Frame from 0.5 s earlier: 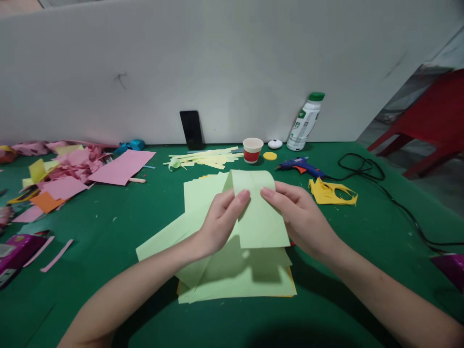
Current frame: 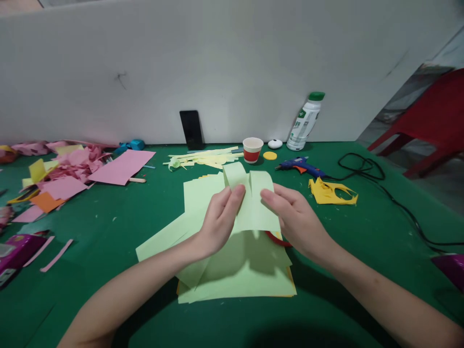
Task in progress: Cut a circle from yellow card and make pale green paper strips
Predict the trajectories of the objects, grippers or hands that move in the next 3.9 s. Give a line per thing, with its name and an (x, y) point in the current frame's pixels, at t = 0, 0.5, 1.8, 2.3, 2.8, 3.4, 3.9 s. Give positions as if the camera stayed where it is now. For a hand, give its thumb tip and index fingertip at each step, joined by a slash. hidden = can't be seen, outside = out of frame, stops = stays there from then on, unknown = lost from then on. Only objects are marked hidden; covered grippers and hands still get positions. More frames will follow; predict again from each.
pale green paper strip, long and narrow: (236, 176) (238, 173) (235, 177) (235, 179) (216, 181) (188, 198) (213, 200)
pale green paper strip: (262, 182) (261, 175) (267, 178) (273, 167) (277, 193) (233, 212) (230, 222)
left hand: (243, 184)/(241, 209) (242, 185)/(241, 211) (249, 195)/(245, 222) (250, 194)/(270, 205) (220, 205)/(236, 213) (186, 220)/(191, 231) (206, 226)/(210, 236)

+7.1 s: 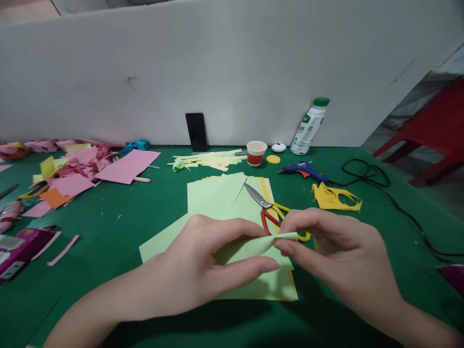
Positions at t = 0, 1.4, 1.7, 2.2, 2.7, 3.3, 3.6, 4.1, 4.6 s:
pale green paper strip, long and narrow: (245, 248) (230, 271) (227, 276) (234, 276) (222, 275) (219, 279) (219, 282) (232, 283) (233, 267)
left hand: (271, 261)/(270, 248) (268, 233)/(271, 238) (266, 232)/(267, 238) (272, 229)/(277, 233) (271, 236)/(267, 246) (272, 255)/(270, 262) (278, 248)/(275, 259) (273, 242)/(268, 260) (268, 234)/(275, 256)
right hand: (268, 237)/(277, 244) (262, 238)/(264, 241) (261, 237)/(267, 245) (264, 225)/(277, 233) (262, 233)/(276, 238) (279, 221)/(291, 236) (270, 241)/(296, 258) (287, 219)/(320, 237) (269, 228)/(274, 233)

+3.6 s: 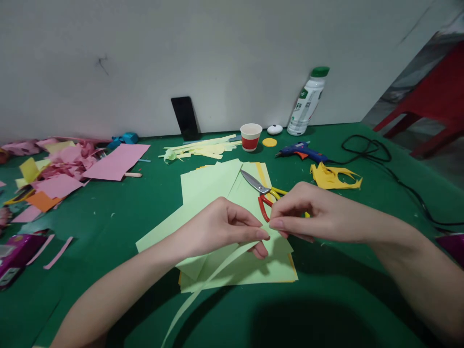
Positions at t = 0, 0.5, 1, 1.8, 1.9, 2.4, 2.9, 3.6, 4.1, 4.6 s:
pale green paper strip, long and narrow: (210, 278) (224, 279) (223, 263) (262, 217) (265, 211) (279, 201) (299, 180) (318, 166) (333, 150) (350, 161)
left hand: (274, 236)/(271, 248) (268, 231)/(264, 250) (262, 223)/(270, 246) (271, 228)/(275, 257) (269, 225)/(274, 254) (271, 224)/(269, 258) (268, 220)/(254, 253) (268, 223)/(251, 248) (257, 218)/(232, 234) (255, 216)/(242, 233)
right hand: (265, 229)/(295, 245) (283, 204)/(321, 220) (263, 216)/(269, 221) (270, 206)/(285, 214) (277, 195)/(292, 205) (316, 158)/(330, 170) (350, 139)/(370, 148) (368, 130)/(404, 136) (404, 118)/(447, 122) (274, 194)/(263, 177)

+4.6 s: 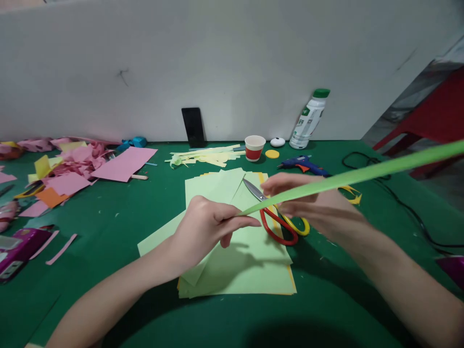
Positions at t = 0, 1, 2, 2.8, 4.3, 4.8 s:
pale green paper strip, long and narrow: (344, 179) (336, 157) (342, 158) (343, 198) (339, 186) (329, 221)
left hand: (259, 223)/(245, 239) (259, 225)/(264, 217) (249, 206)/(259, 221) (258, 225)/(269, 221) (246, 214)/(251, 190) (253, 226)/(258, 225)
right hand: (277, 204)/(267, 188) (283, 180)/(302, 201) (294, 179)/(298, 187) (259, 220)/(271, 231) (282, 200)/(294, 213) (258, 229)/(263, 233)

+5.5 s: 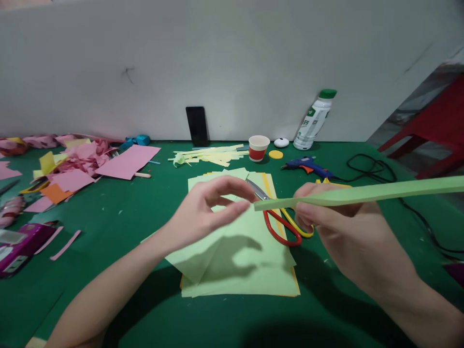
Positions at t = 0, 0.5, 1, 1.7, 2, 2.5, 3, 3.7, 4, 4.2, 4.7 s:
pale green paper strip, long and narrow: (355, 195) (353, 197) (352, 196) (365, 181) (362, 154) (352, 141) (308, 164) (280, 209) (270, 213) (269, 213) (273, 216)
left hand: (251, 204)/(255, 198) (253, 214)/(261, 227) (271, 238)/(278, 255) (272, 238)/(277, 247) (270, 237)/(279, 256) (269, 229)/(271, 252) (277, 231)/(279, 251) (279, 226)/(267, 234) (271, 219)/(277, 227) (270, 220)/(273, 228) (267, 223)/(269, 234)
right hand: (291, 204)/(307, 222) (288, 210)/(305, 227) (272, 225)/(292, 245) (274, 223)/(282, 234) (291, 204)/(300, 212) (270, 218)/(278, 226) (294, 186)/(293, 188) (275, 204)/(275, 212) (267, 209)/(270, 220) (263, 215)/(264, 218) (278, 204)/(282, 208)

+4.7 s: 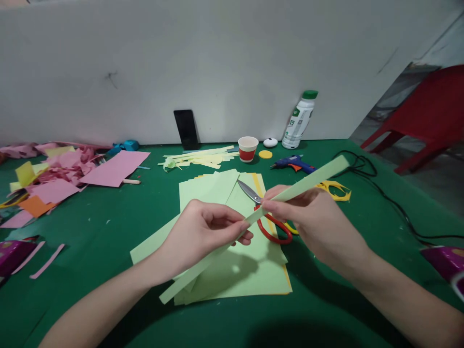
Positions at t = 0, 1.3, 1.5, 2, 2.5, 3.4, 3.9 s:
pale green paper strip, long and narrow: (255, 217) (252, 232) (248, 226) (243, 220) (192, 228) (255, 228) (257, 228)
left hand: (250, 224)/(253, 235) (234, 237)/(243, 243) (228, 231)/(235, 235) (232, 224)/(235, 228) (251, 240)/(261, 227) (244, 229)/(250, 234) (242, 226)/(246, 236)
right hand: (259, 205)/(263, 208) (273, 230)/(277, 238) (289, 214)/(293, 222) (291, 205)/(284, 198) (269, 233)/(274, 248) (272, 232)/(285, 239) (278, 230)/(296, 248)

